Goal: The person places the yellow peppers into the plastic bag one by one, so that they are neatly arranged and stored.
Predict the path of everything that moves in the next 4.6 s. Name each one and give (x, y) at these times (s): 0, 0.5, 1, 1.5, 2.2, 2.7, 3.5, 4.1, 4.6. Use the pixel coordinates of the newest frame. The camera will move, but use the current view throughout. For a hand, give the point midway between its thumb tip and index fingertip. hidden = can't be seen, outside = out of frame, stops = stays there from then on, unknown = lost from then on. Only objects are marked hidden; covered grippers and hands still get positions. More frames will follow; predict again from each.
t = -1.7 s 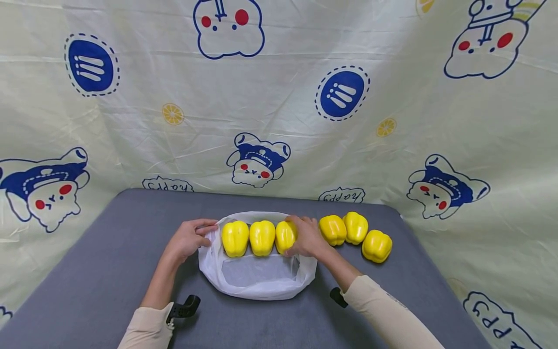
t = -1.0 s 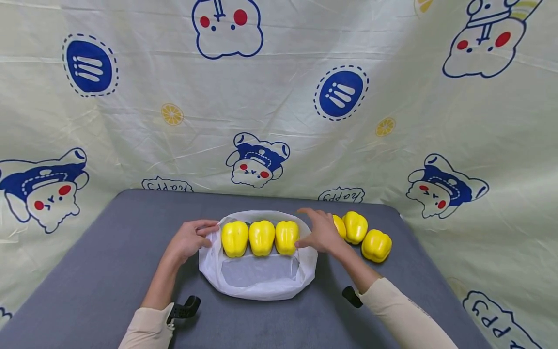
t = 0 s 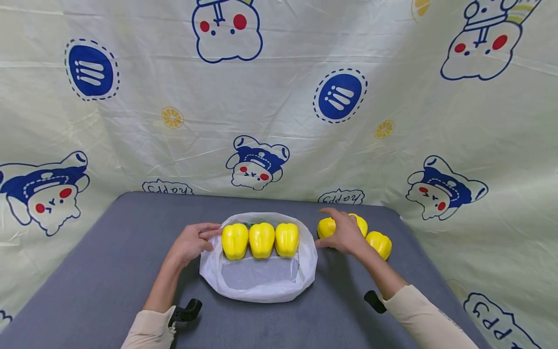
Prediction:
yellow bell pepper: (379, 245) (379, 245) (379, 245) (379, 245) (375, 246) (376, 246) (376, 247) (377, 242) (367, 234)
right hand: (328, 225) (349, 225) (369, 229) (383, 237) (385, 243) (385, 243) (386, 243) (387, 238) (375, 232)

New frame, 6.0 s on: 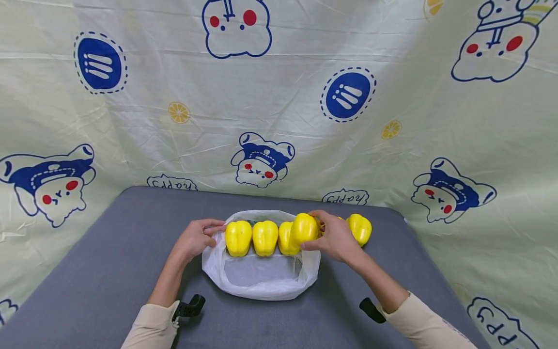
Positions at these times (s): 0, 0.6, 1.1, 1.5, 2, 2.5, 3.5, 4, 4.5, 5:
yellow bell pepper: (305, 231) (270, 241) (250, 257) (244, 264) (241, 266) stops
right hand: (315, 228) (280, 238) (259, 253) (252, 260) (249, 261) (247, 261) (245, 263) (251, 253) (281, 235) (318, 224)

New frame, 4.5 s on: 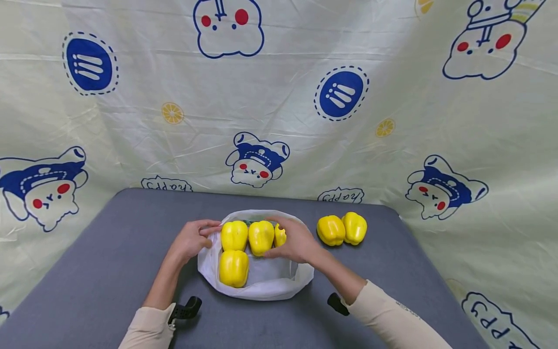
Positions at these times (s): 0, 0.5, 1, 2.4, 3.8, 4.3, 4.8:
right hand: (277, 234) (313, 223) (334, 225) (361, 221) (362, 227) (362, 227) (368, 220)

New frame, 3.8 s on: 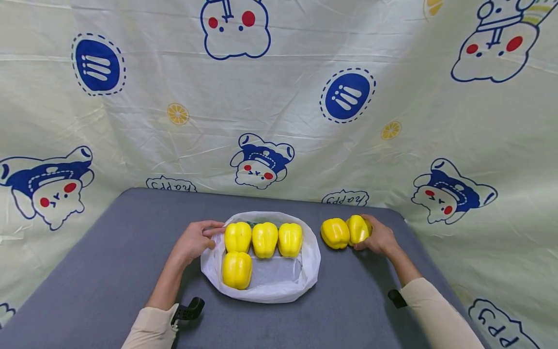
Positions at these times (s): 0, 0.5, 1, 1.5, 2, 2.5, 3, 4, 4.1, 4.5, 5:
yellow bell pepper: (358, 230) (359, 229) (364, 224) (359, 218) (339, 217) (320, 223) (304, 232) (273, 260) (271, 262) (269, 269) (267, 273)
right hand: (367, 230) (367, 230) (373, 223) (368, 217) (349, 216) (330, 223) (313, 231) (281, 258) (280, 260) (277, 267) (275, 270)

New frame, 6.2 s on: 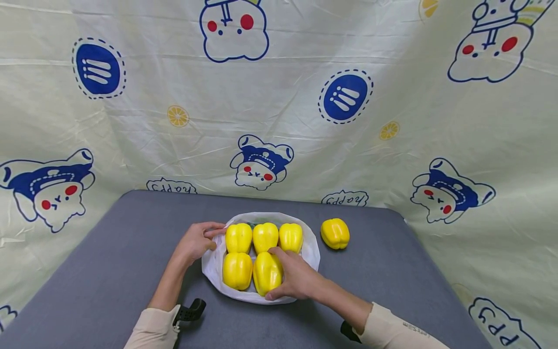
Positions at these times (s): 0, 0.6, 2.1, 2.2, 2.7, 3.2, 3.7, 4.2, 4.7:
right hand: (276, 270) (288, 256) (342, 229) stops

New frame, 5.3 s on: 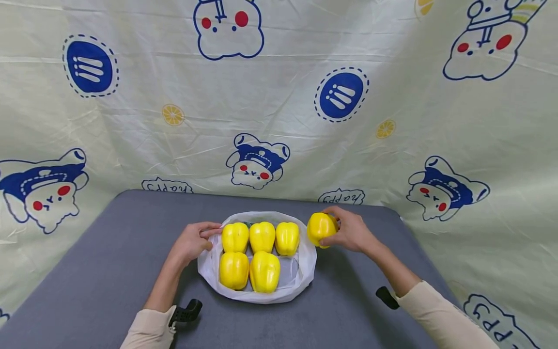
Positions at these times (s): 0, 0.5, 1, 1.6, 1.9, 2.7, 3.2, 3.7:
yellow bell pepper: (322, 230) (306, 241) (297, 256) (294, 265) (294, 266) stops
right hand: (331, 226) (314, 238) (306, 252) (301, 262) (301, 263) (299, 267) stops

